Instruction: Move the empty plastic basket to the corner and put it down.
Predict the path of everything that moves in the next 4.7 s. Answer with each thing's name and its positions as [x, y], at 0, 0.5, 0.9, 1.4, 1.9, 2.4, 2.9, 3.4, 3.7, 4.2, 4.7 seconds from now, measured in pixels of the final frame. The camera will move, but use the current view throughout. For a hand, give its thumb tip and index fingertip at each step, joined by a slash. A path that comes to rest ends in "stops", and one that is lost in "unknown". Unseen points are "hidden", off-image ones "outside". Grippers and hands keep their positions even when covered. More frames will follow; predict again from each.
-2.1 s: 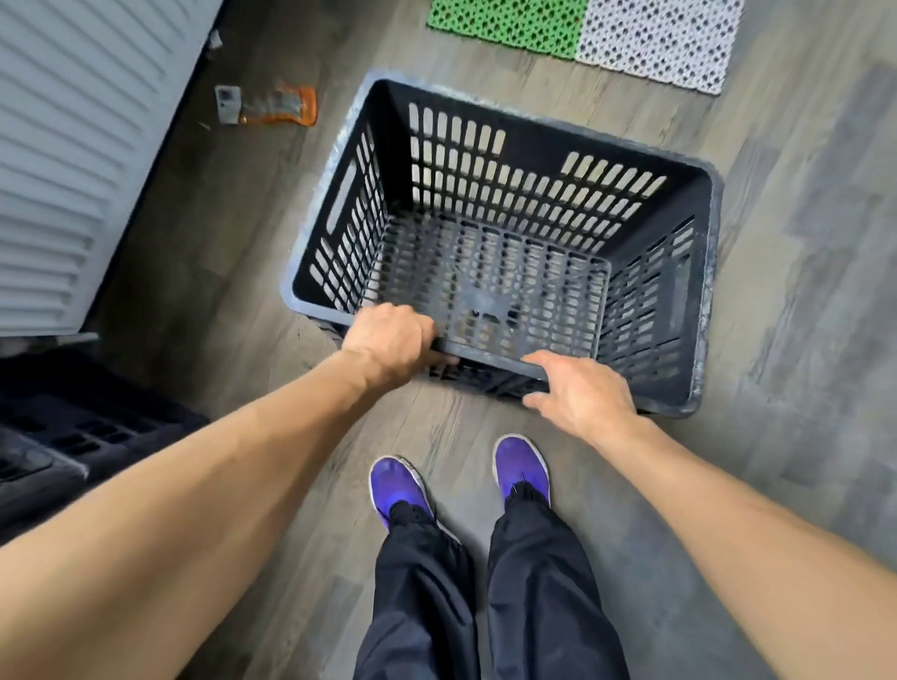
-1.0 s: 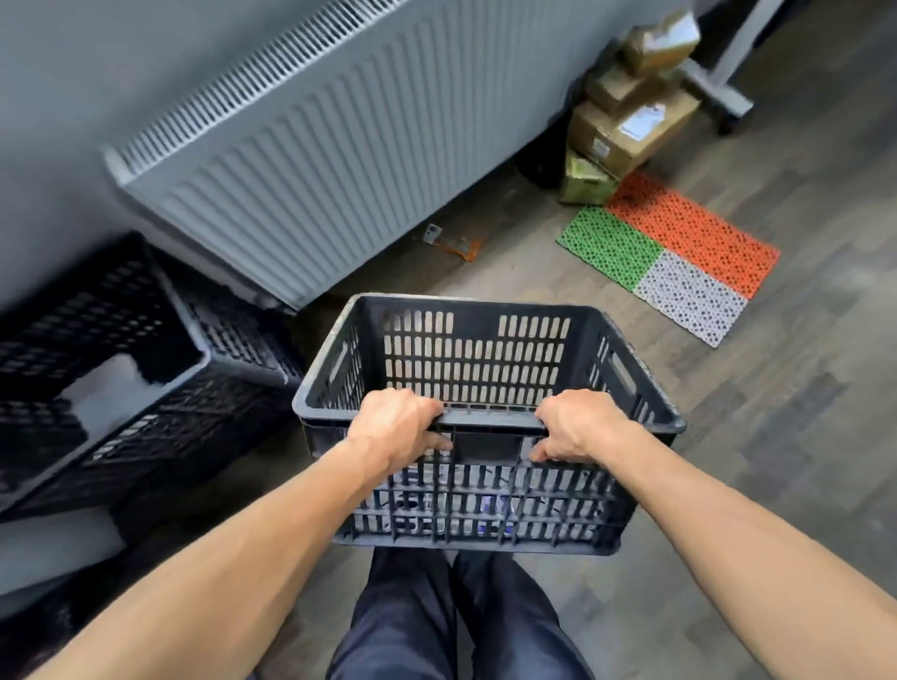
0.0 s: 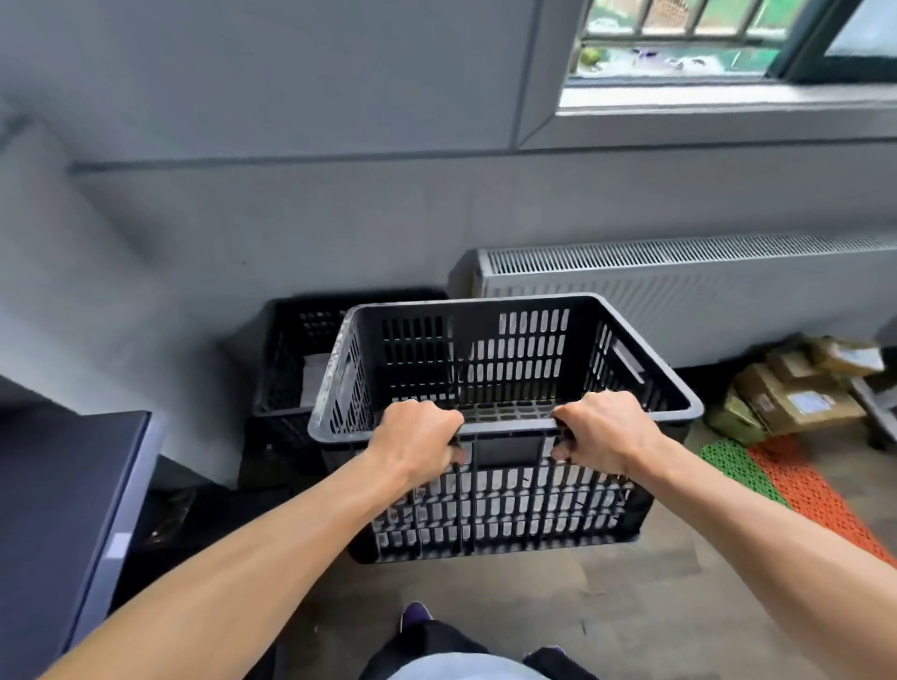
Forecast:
black slotted plastic basket: [498, 418] [387, 385] [377, 325] [363, 284] [332, 260] [334, 279] [333, 284] stops
left hand: [461, 440]/[441, 434] [364, 411]/[325, 398] [350, 364]/[316, 350] [338, 331]/[311, 323] [299, 322]/[279, 306] [309, 342]/[292, 343] [307, 344]/[297, 348] [306, 352]/[294, 346] [312, 346]/[309, 345] stops
right hand: [552, 442]/[570, 432] [444, 399]/[463, 378] [424, 347]/[439, 325] [407, 314]/[418, 299] [370, 301]/[384, 291] [364, 338]/[383, 331] [419, 334]/[424, 331] [419, 343]/[428, 338] [410, 345]/[423, 337] [405, 346]/[414, 341] [401, 350]/[417, 346]

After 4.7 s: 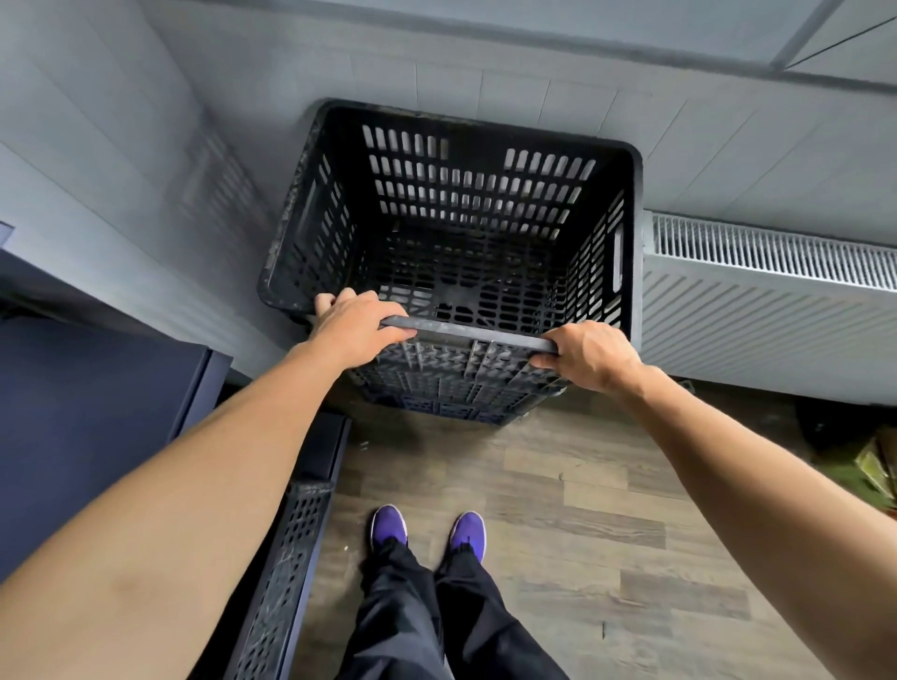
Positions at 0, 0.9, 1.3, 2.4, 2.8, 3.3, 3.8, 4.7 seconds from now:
left hand: [414, 321]/[409, 326] [415, 315]/[406, 313] [383, 321]/[383, 323] [383, 318]/[386, 316] [385, 315]/[384, 313] [386, 357]/[375, 296] [400, 367]/[386, 292] [405, 372]/[398, 317]
right hand: [530, 356]/[550, 354] [529, 343]/[547, 341] [522, 353]/[541, 351] [526, 346]/[544, 343] [518, 344]/[539, 345] [515, 351]/[541, 345] [556, 346]/[558, 336] [506, 363]/[497, 318]

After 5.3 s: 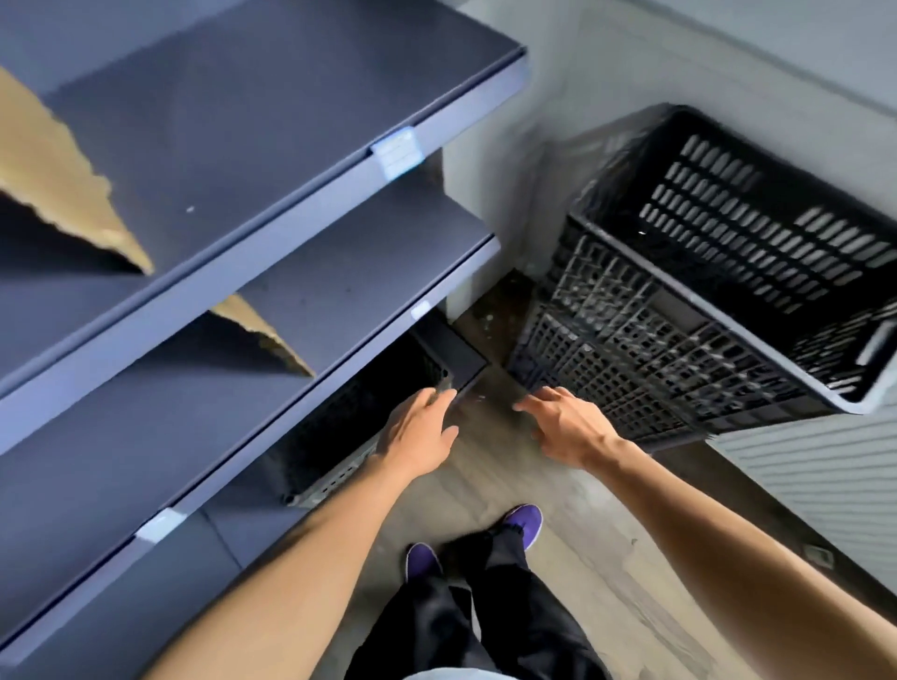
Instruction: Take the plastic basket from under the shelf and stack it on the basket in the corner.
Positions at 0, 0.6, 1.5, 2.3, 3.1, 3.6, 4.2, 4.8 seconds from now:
black plastic basket with round emblem: [357, 421] [357, 421] [353, 402] [369, 410] [479, 492] [572, 535] [740, 661] outside
left hand: [456, 426]/[452, 389] [387, 495]/[373, 465] [371, 462]/[355, 443] [365, 471]/[359, 459] [438, 530]/[431, 516] [509, 574]/[501, 554] [621, 666]/[601, 655] outside/[840, 678]
right hand: [536, 425]/[514, 398] [452, 453]/[436, 431] [425, 423]/[399, 400] [427, 430]/[423, 419] [520, 538]/[541, 539] [635, 631]/[649, 641] outside outside

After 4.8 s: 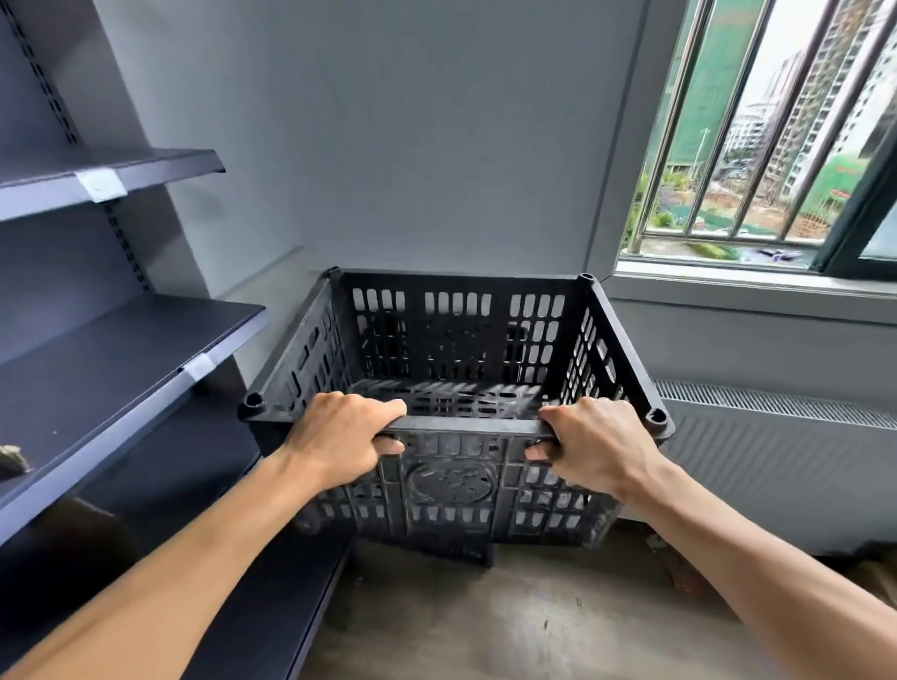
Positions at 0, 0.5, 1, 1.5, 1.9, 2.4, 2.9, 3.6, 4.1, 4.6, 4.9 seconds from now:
black plastic basket with round emblem: [455, 404] [402, 322] [407, 299] [433, 283] [438, 280] [429, 278] [420, 281] stops
left hand: [407, 437]/[388, 420] [359, 354]/[344, 337] [373, 327]/[365, 315] [400, 301]/[395, 293] [402, 297]/[396, 288] [399, 298]/[387, 289] [394, 294]/[393, 285] stops
right hand: [525, 437]/[543, 431] [457, 354]/[474, 353] [457, 328]/[470, 329] [466, 304]/[481, 304] [466, 295]/[479, 296] [457, 301]/[478, 299] [449, 307]/[472, 302] [453, 312]/[476, 305] [447, 312]/[471, 307] stops

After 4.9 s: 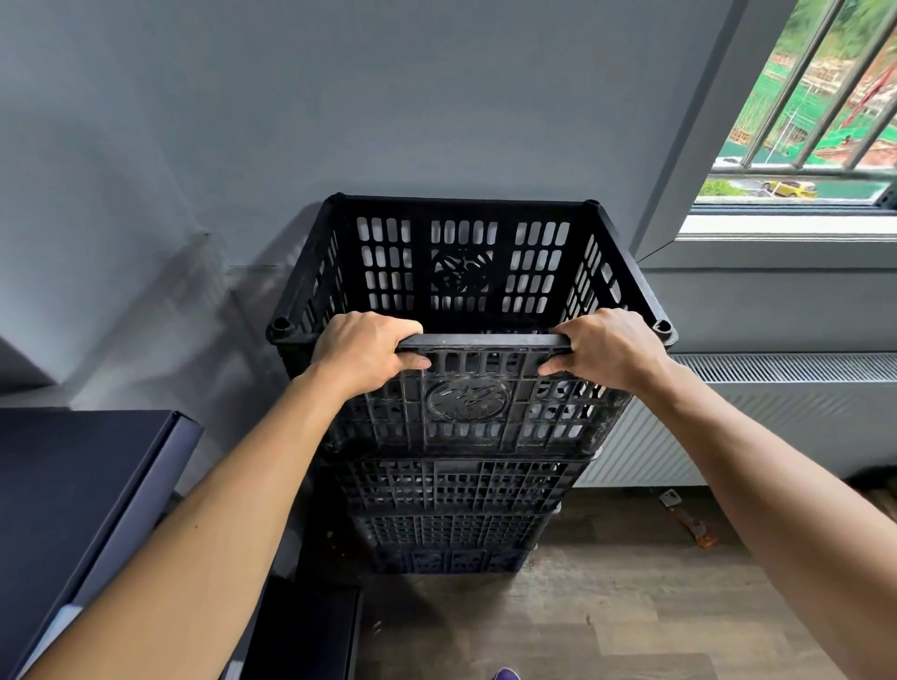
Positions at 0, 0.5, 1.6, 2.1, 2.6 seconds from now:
left hand: [435, 357]/[422, 340] [434, 363]/[425, 340] [431, 365]/[413, 340] [395, 357]/[390, 332] [415, 327]/[416, 283]
right hand: [534, 370]/[554, 343] [534, 377]/[564, 354] [532, 372]/[565, 351] [546, 367]/[560, 337] [567, 337]/[566, 298]

